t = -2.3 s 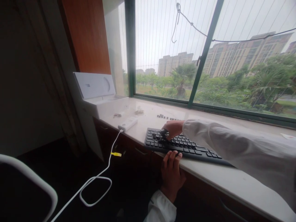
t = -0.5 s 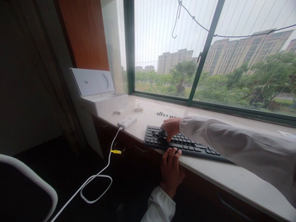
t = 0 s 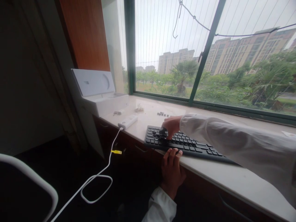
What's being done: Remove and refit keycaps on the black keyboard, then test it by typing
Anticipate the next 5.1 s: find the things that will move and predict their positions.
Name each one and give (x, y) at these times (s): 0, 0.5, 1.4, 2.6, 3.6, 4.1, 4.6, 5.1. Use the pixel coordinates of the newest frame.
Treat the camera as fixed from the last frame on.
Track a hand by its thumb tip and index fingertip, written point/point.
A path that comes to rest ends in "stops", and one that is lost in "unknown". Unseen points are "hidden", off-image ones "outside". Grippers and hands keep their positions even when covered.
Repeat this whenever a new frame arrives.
right hand: (168, 142)/(168, 132) (168, 140)/(168, 132) (167, 140)/(168, 132) (167, 133)/(168, 129) (166, 140)/(171, 139) (166, 139)/(170, 140) (165, 138)/(170, 138) (165, 138)/(169, 137)

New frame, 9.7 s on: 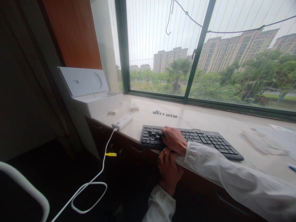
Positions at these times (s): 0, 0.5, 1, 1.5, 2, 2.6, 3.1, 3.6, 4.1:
right hand: (165, 135)/(164, 136) (163, 133)/(165, 134) (163, 136)/(167, 136) (163, 138)/(160, 130) stops

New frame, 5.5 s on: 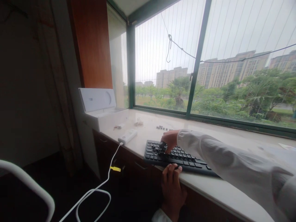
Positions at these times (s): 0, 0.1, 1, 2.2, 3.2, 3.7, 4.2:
small black handheld keycap tool: (163, 147) (163, 147) hidden (162, 147) (186, 144) (224, 159) (230, 159)
left hand: (178, 180)/(180, 169) (178, 180)/(180, 169) (179, 180)/(180, 169) (180, 180)/(180, 168) (178, 183)/(181, 168) (167, 164)/(171, 155) (163, 155)/(167, 152)

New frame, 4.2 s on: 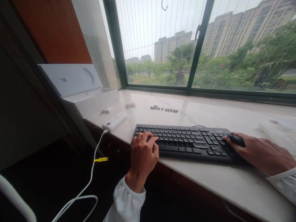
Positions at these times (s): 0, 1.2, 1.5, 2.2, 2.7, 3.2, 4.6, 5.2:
left hand: (154, 142)/(159, 138) (153, 138)/(160, 136) (155, 138)/(160, 135) (155, 135)/(161, 135) (149, 139)/(157, 134) (155, 139)/(158, 137) (157, 136)/(162, 133) (156, 139)/(161, 135)

